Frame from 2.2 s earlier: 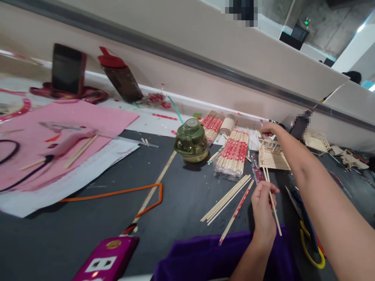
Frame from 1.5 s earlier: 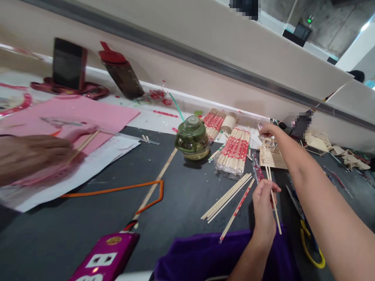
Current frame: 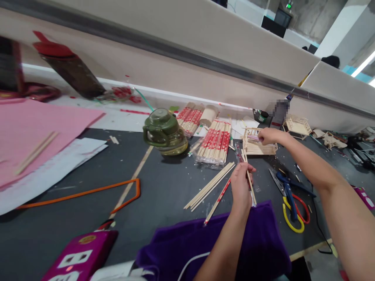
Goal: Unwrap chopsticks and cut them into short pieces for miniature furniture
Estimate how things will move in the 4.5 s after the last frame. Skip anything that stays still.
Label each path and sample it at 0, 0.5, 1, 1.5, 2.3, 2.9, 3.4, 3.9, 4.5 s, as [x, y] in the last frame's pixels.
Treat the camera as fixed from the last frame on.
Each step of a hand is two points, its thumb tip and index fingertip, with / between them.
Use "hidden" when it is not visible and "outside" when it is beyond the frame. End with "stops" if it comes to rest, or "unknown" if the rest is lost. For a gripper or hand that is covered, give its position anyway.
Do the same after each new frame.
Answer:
bare wooden chopstick pair: [249, 178] [250, 178] [247, 178] [248, 176] [251, 175] [252, 176] [252, 175] [266, 173] [302, 174]
blue hot glue gun: [309, 164] [309, 164] [309, 164] [309, 164] [309, 164] [319, 169] [329, 164] [334, 161] [337, 158]
empty clear and red chopstick wrapper: [253, 138] [253, 120] [238, 122] [268, 136] [322, 160] stops
left hand: [248, 164]/[251, 170] [249, 164]/[251, 170] [246, 163]/[248, 170] [249, 165]/[250, 169] [253, 163]/[252, 167] [254, 164]/[253, 167] [255, 163]/[253, 166] [272, 166]/[266, 169] [303, 161]/[304, 165]
right hand: [264, 144]/[262, 143] [261, 128]/[260, 129] [245, 126]/[244, 122] [274, 138]/[279, 144] [287, 147]/[289, 150] [313, 173]/[316, 180] [318, 168]/[319, 171] [323, 163]/[321, 165] [324, 161]/[320, 164]

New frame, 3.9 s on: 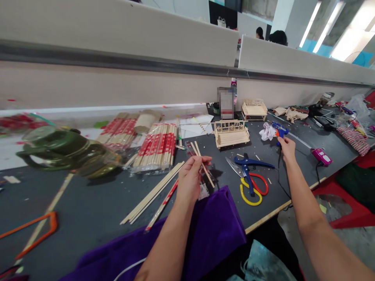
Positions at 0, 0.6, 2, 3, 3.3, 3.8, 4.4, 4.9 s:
bare wooden chopstick pair: [203, 165] [245, 155] [212, 165] [213, 166] [214, 167] [214, 166] [224, 170] [235, 175]
blue hot glue gun: [281, 133] [276, 131] [246, 142] [251, 129] [273, 129] [273, 141] stops
left hand: [205, 156]/[206, 161] [244, 142]/[246, 145] [212, 156]/[213, 161] [214, 157]/[215, 163] [215, 157]/[216, 163] [216, 157]/[217, 162] [228, 161]/[228, 165] [238, 166]/[236, 169]
right hand: [279, 137]/[280, 140] [276, 135]/[275, 139] [242, 148]/[248, 153] [253, 134]/[253, 135] [273, 134]/[273, 134] [274, 145]/[275, 149] [237, 154]/[235, 157] [232, 161]/[233, 162]

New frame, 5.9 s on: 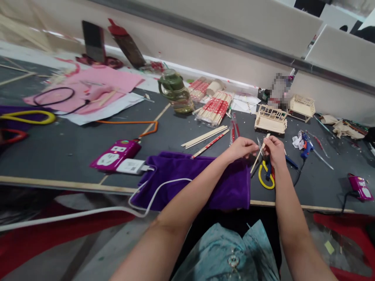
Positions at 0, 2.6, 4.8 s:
bare wooden chopstick pair: [260, 154] hidden [203, 126]
chopstick pair in red-printed wrapper: [211, 144] [217, 127] [203, 124]
scissors with yellow and red handles: [265, 167] [265, 167] [258, 147]
empty clear and red chopstick wrapper: [237, 127] [237, 132] [215, 144]
left hand: [257, 146]/[255, 151] [228, 132]/[230, 137] [215, 129]/[215, 130]
right hand: [264, 138]/[267, 143] [235, 146]/[235, 148] [257, 158]/[260, 164]

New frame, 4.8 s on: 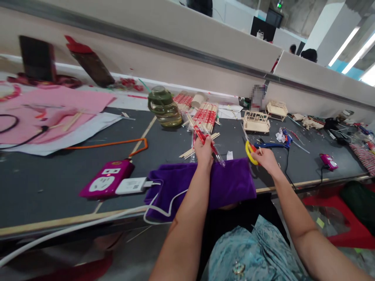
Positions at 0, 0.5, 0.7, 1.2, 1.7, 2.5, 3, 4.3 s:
bare wooden chopstick pair: [199, 134] [201, 144] [213, 144] [244, 143] [248, 156] [347, 205] [341, 195] hidden
chopstick pair in red-printed wrapper: [199, 133] [208, 136] [215, 135] [236, 139] [238, 140] [227, 134] stops
scissors with yellow and red handles: [250, 146] [237, 134] [232, 130] stops
empty clear and red chopstick wrapper: [193, 144] [193, 144] [193, 144] [191, 137] [238, 158] hidden hidden hidden
empty clear and red chopstick wrapper: [214, 148] [219, 156] [222, 159] [229, 156] [237, 170] hidden hidden hidden
left hand: [211, 136]/[210, 137] [219, 139]/[216, 139] [226, 141]/[223, 142] [197, 144]/[192, 143] [241, 151]/[237, 154] [230, 138]/[230, 139] stops

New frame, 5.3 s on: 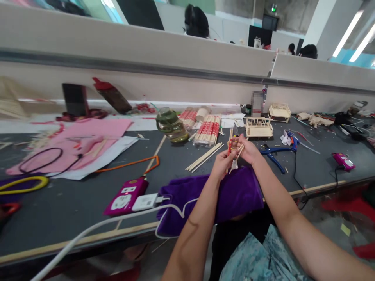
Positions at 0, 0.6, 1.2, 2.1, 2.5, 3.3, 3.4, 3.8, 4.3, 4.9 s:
bare wooden chopstick pair: [240, 151] [229, 157] [231, 154] [230, 146] [229, 148] [230, 152] [230, 152] [230, 152] [220, 143] [203, 143]
chopstick pair in red-printed wrapper: [230, 146] [221, 145] [226, 139] [222, 138] [229, 144] [230, 148] [231, 148] [230, 148] [215, 140] [198, 136]
left hand: [238, 152]/[239, 154] [231, 149]/[231, 153] [234, 143]/[233, 149] [229, 143]/[230, 144] [232, 144]/[232, 146] [234, 147]/[234, 150] [234, 147]/[234, 150] [234, 150]/[234, 150] [222, 143]/[221, 143] [207, 140]/[206, 140]
right hand: [239, 131]/[232, 139] [228, 145]/[230, 147] [231, 141]/[233, 143] [231, 132]/[232, 134] [227, 136]/[231, 139] [226, 140]/[231, 141] [226, 140]/[231, 141] [226, 139]/[232, 141] [238, 134]/[239, 133] [223, 147]/[225, 143]

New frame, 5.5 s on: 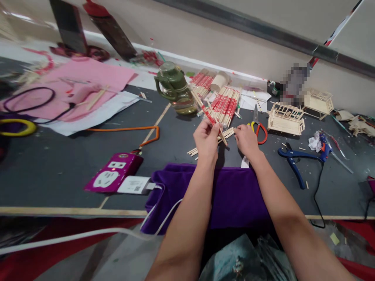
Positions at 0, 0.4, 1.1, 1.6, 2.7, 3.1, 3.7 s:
bare wooden chopstick pair: [217, 125] [218, 125] [228, 127] [229, 128] [230, 129] [240, 135] [245, 134]
chopstick pair in red-printed wrapper: [209, 116] [210, 118] [222, 121] [223, 120] [225, 121] [241, 128] [245, 129]
short wooden stick piece: hidden hidden [257, 127] hidden [245, 137] [248, 129] hidden
left hand: [220, 125]/[218, 123] [220, 124]/[218, 125] [231, 129]/[229, 128] [232, 129]/[230, 127] [234, 130]/[232, 128] [245, 138]/[245, 137] [248, 144]/[247, 141]
right hand: [237, 135]/[234, 135] [238, 135]/[235, 136] [259, 133]/[257, 135] [255, 134]/[257, 132] [246, 142]/[248, 143] [246, 129]/[242, 128] [244, 134]/[242, 135]

